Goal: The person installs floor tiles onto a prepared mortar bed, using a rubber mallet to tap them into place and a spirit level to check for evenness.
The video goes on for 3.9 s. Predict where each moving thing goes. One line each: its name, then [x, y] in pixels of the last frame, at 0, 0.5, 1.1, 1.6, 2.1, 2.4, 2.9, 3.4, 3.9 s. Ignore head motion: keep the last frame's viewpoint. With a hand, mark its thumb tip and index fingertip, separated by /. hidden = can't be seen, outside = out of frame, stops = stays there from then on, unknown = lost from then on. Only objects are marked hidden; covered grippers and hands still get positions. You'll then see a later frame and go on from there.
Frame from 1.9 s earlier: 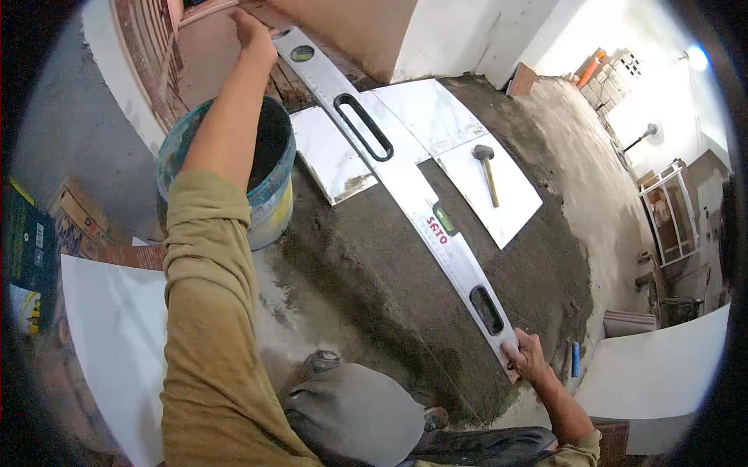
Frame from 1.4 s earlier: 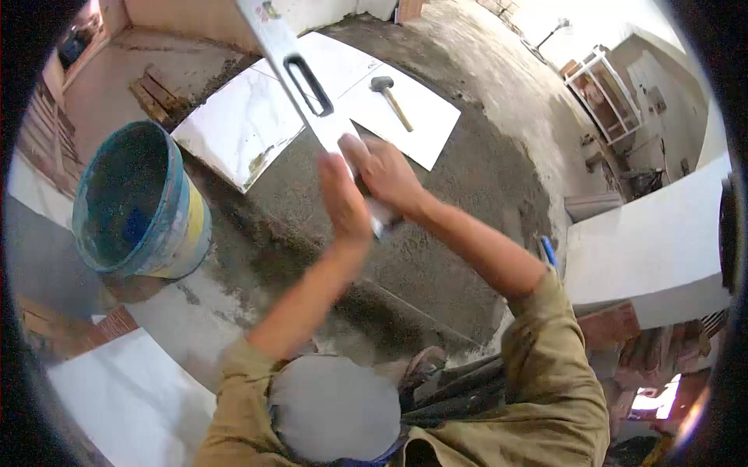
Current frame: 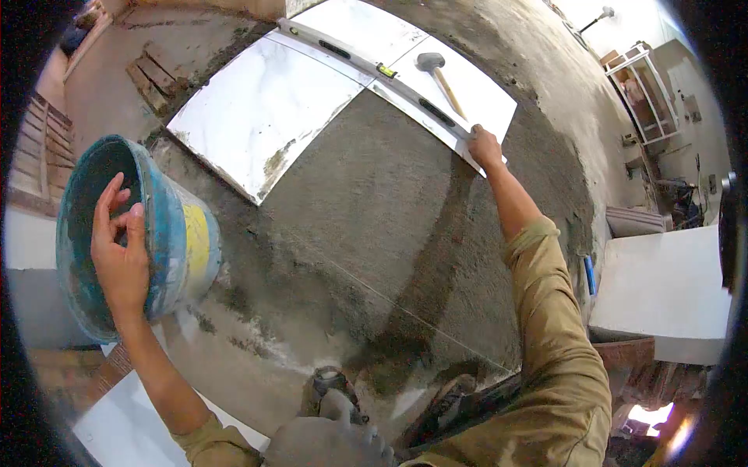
silver spirit level: [385, 75] [388, 78] [391, 78] [394, 77] [390, 79] [389, 79] [389, 79] [384, 77] outside
left hand: [134, 206]/[121, 177] [140, 208]/[125, 176] [148, 208]/[129, 177] [150, 212]/[129, 178] [153, 208]/[129, 179] [155, 216]/[131, 176] [152, 216]/[128, 178] [144, 221]/[123, 183] [153, 237]/[128, 191]
right hand: [474, 139]/[475, 131] [474, 145]/[475, 136] [470, 147]/[478, 137] [472, 150]/[477, 136] [473, 153]/[477, 135] [475, 152]/[478, 136] [474, 150]/[476, 135] [471, 147]/[478, 143] [432, 105]/[435, 84]

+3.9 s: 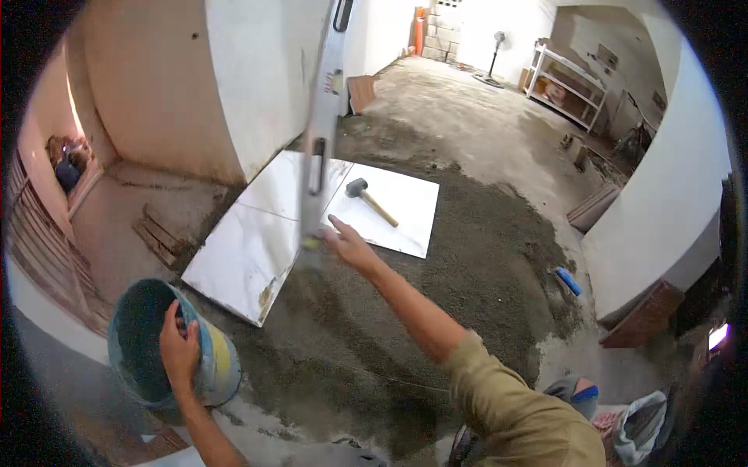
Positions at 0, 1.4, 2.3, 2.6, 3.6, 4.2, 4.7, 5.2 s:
silver spirit level: [327, 88] [321, 207] [328, 211] stops
right hand: [326, 232]/[332, 216] [368, 235]/[375, 215] [386, 233]/[383, 220] [396, 233]/[395, 224] [396, 239]/[401, 228] stops

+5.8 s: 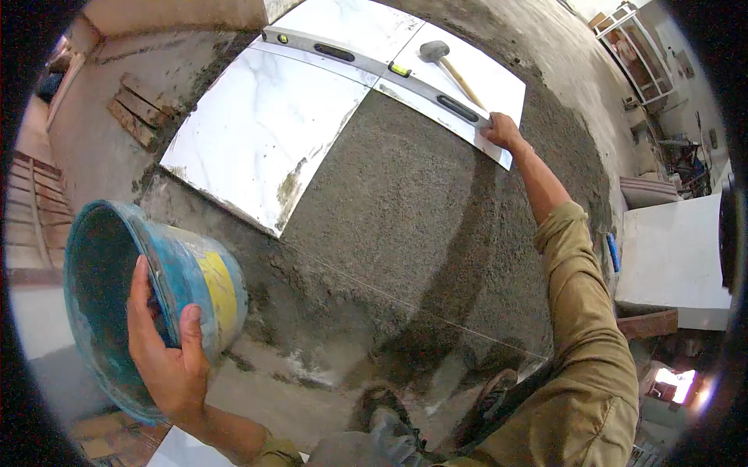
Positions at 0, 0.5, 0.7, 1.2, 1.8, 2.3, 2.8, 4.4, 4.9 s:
silver spirit level: [397, 74] [397, 73] [397, 74] [397, 73] [399, 73] [398, 74] [368, 54] hidden [301, 71]
left hand: [186, 305]/[142, 262] [181, 305]/[139, 260] [181, 306]/[142, 263] [180, 306]/[140, 261] [185, 304]/[137, 259] [176, 313]/[127, 270] [181, 319]/[134, 270] unknown
right hand: [485, 131]/[491, 125] [483, 130]/[491, 125] [483, 131]/[491, 126] [483, 132]/[490, 125] [482, 132]/[492, 127] [483, 133]/[492, 126] [400, 133]/[400, 137] unknown

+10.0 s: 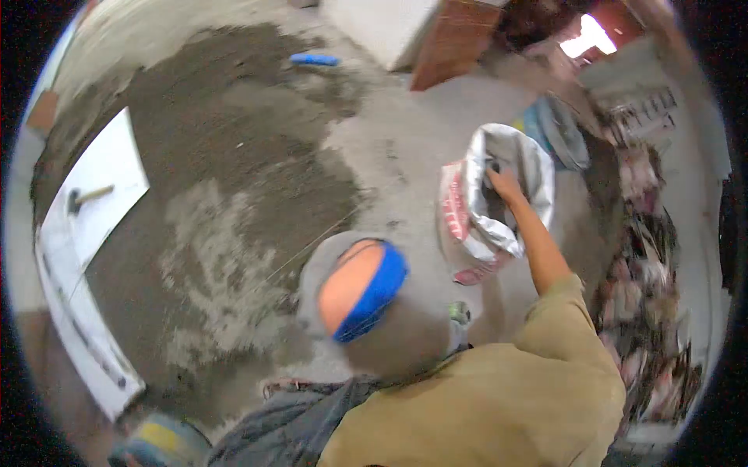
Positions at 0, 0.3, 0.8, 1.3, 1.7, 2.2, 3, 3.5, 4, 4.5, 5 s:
left hand: [129, 463]/[118, 455] [128, 454]/[128, 460] stops
right hand: [487, 171]/[493, 164] [470, 185]/[464, 181] [382, 108]/[366, 113] [186, 307]/[181, 309] [145, 343]/[151, 337] [141, 369]/[145, 368] [172, 382]/[176, 385] [143, 392]/[142, 390] [318, 81]/[313, 70] [505, 182]/[507, 177] [486, 185]/[486, 183]

